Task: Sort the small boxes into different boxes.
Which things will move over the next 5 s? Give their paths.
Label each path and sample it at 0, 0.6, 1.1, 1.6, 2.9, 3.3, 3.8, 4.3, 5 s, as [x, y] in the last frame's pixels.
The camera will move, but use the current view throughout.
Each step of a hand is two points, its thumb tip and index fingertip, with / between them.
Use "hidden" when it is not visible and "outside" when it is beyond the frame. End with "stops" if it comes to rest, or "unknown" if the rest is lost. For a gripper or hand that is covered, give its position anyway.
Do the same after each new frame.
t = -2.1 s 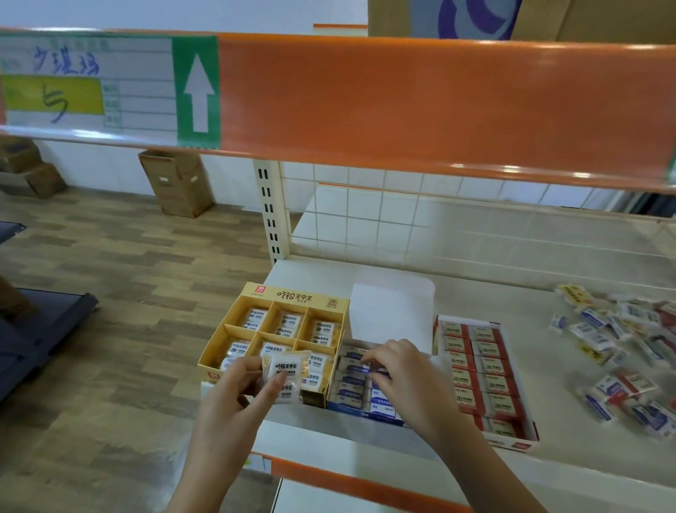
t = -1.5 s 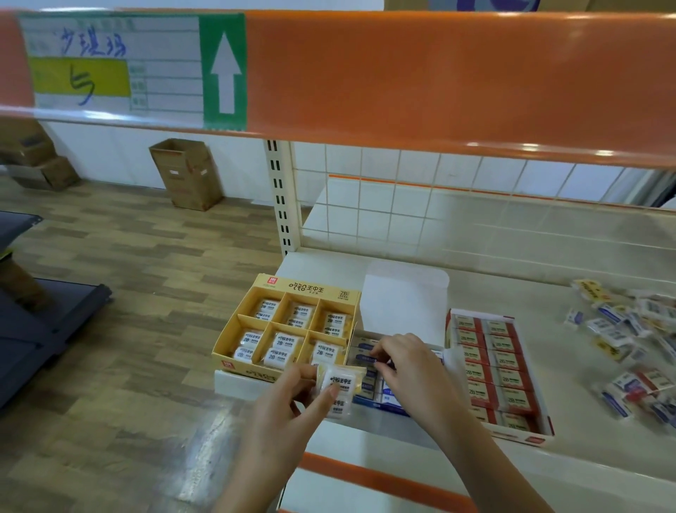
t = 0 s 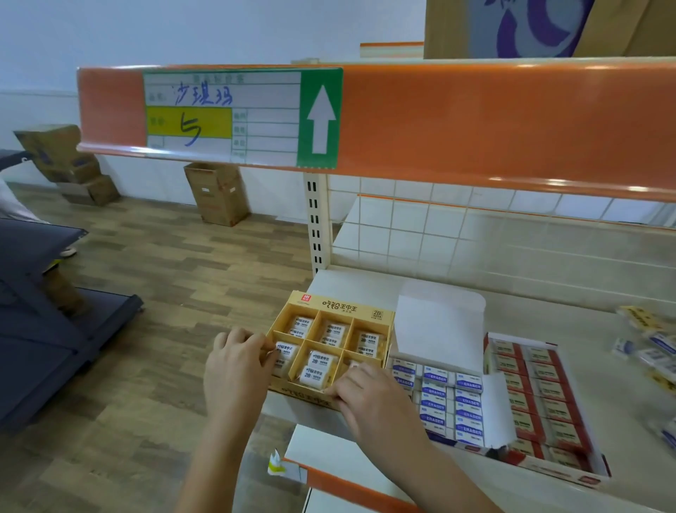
left hand: [272, 347]/[269, 342] [357, 305]/[348, 294] [566, 331]/[547, 310] outside outside outside outside outside outside
right hand: [326, 429]/[322, 413] [402, 328]/[394, 311] [610, 349]/[602, 323] outside outside outside outside outside outside

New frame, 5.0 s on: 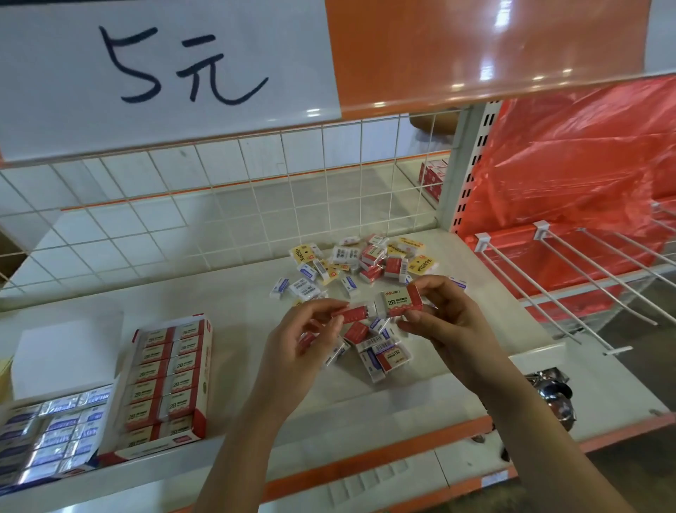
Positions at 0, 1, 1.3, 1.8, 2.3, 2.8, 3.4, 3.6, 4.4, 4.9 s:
red and cream 2B eraser: [354, 314] [334, 311] [342, 324] [353, 344] [343, 354] [299, 376] [136, 430] [92, 441] [40, 457] [6, 462]
red and cream 2B eraser: [400, 300] [387, 313] [391, 311] [393, 315] [388, 336] [344, 371] [225, 399] [188, 406] [139, 427] [156, 426]
left hand: [341, 317]/[349, 301] [329, 315]/[332, 305] [338, 317]/[345, 312] [366, 361]/[365, 324] [349, 369]/[352, 356] [279, 368]/[296, 382] [107, 431]/[136, 419] [65, 439]/[87, 435] [10, 456]/[31, 455] outside/[6, 455]
right hand: [411, 315]/[406, 293] [394, 329]/[395, 305] [396, 331]/[397, 305] [401, 332]/[400, 308] [394, 353]/[386, 321] [351, 394]/[353, 365] [228, 422]/[238, 390] [188, 421]/[198, 395] [141, 438]/[142, 401] [135, 435]/[141, 401]

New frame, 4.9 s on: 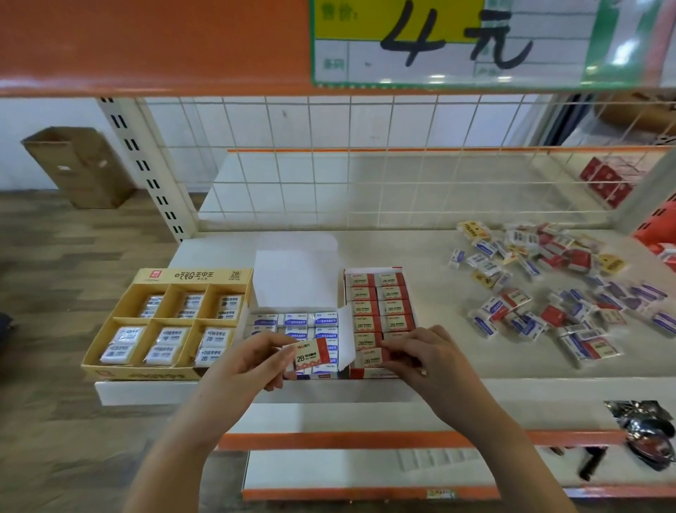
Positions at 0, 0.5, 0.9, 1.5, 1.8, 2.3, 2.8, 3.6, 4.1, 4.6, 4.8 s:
red and cream 2B eraser: [309, 353] [321, 349] [398, 347] [405, 357] [409, 357] [407, 352] [410, 355] [410, 358] [410, 358] hidden hidden
left hand: [291, 346]/[304, 348] [305, 343]/[313, 343] [390, 341]/[386, 341] [407, 344]/[395, 335] [411, 345]/[400, 338] [404, 359]/[402, 330] [406, 357]/[403, 333] [402, 345]/[404, 336] [463, 275]/[459, 268] [558, 269]/[555, 265] [568, 266]/[562, 261]
right hand: [381, 359]/[375, 331] [383, 360]/[375, 345] [429, 355]/[425, 333] [427, 351]/[423, 325] [427, 345]/[421, 318] [423, 347]/[418, 318] [421, 344]/[414, 318] [422, 345]/[416, 318] [493, 308]/[484, 287] [614, 316]/[607, 299] [643, 314]/[633, 304]

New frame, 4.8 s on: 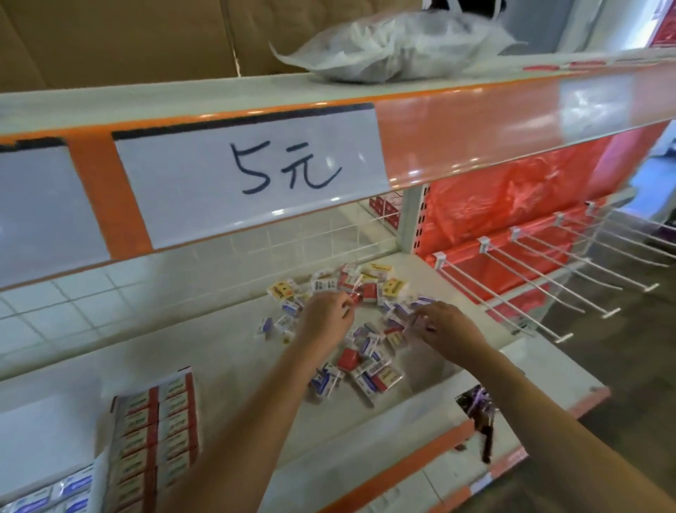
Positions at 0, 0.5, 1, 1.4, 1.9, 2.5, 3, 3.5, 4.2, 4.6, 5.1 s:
red and cream 2B eraser: hidden hidden hidden [351, 281] [351, 287] [357, 308] [368, 320] [360, 334] [278, 395] [197, 426] [168, 389]
blue and white eraser: hidden [416, 318] [421, 321] [420, 321] [421, 316] [393, 329] [394, 333] [387, 337] [307, 372] [250, 398] [221, 399]
left hand: [351, 306]/[349, 301] [351, 283]/[350, 279] [359, 288]/[345, 263] [352, 300]/[351, 259] [358, 298]/[347, 273] [382, 312]/[358, 295] [384, 319]/[369, 305] [367, 331]/[364, 317] [269, 385]/[269, 380] [179, 425]/[176, 419] [150, 383]/[149, 381]
right hand: [416, 328]/[411, 320] [405, 322]/[412, 303] [408, 326]/[412, 302] [405, 320]/[415, 301] [409, 317]/[414, 294] [389, 340]/[379, 310] [388, 345]/[380, 310] [382, 346]/[372, 316] [308, 384]/[297, 371] [251, 409]/[242, 396] [216, 408]/[211, 397]

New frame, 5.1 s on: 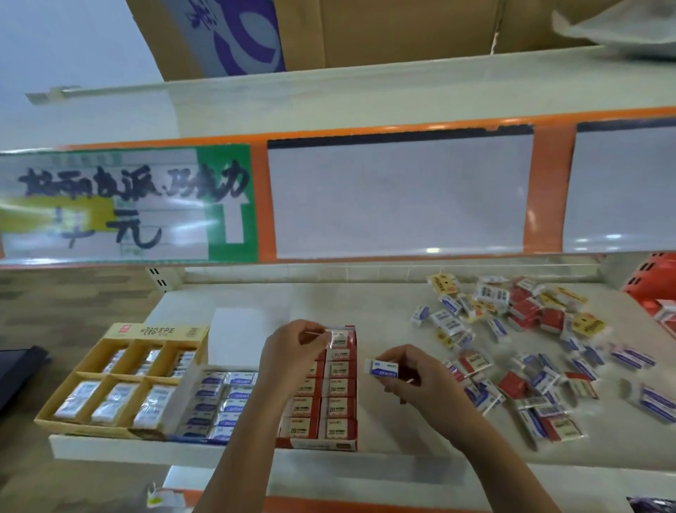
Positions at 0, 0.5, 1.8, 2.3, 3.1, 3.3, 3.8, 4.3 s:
blue and white eraser: [383, 369] [383, 365] [311, 372] [234, 384] [235, 393] [235, 389] [237, 388] hidden
left hand: [329, 330]/[327, 327] [332, 329]/[325, 324] [231, 387]/[233, 373] [203, 478]/[204, 450] [209, 482]/[203, 463] [209, 480]/[202, 463] [206, 420]/[220, 400] [276, 347]/[282, 340]
right hand: [377, 375]/[376, 364] [377, 370]/[375, 357] [309, 372]/[308, 358] [231, 379]/[234, 358] [227, 388]/[234, 371] [229, 384]/[235, 369] [229, 386]/[237, 368] [296, 355]/[299, 331]

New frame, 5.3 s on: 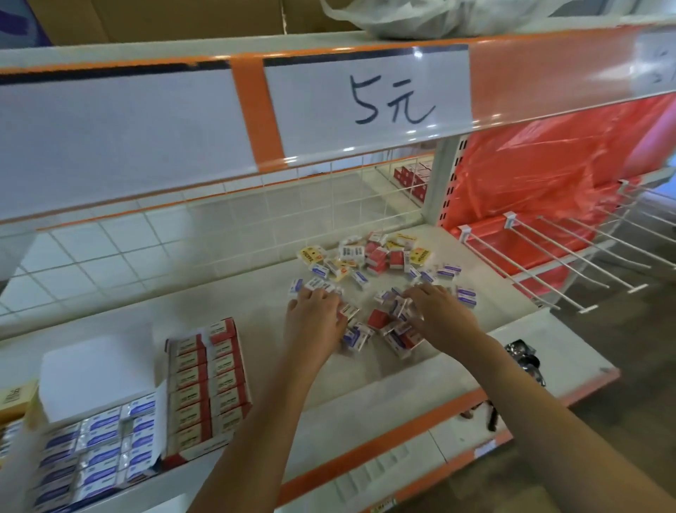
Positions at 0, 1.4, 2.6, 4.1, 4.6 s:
red and cream 2B eraser: hidden [362, 310] [383, 315] [255, 364] [185, 396]
red and cream 2B eraser: hidden [441, 297] [451, 316] [287, 342] [162, 343]
left hand: [345, 309]/[340, 295] [370, 312]/[355, 295] [382, 318]/[389, 308] [253, 374]/[250, 358] [173, 405]/[178, 384]
right hand: [406, 308]/[399, 290] [423, 311]/[418, 292] [427, 322]/[421, 318] [309, 352]/[296, 335] [200, 343]/[208, 324]

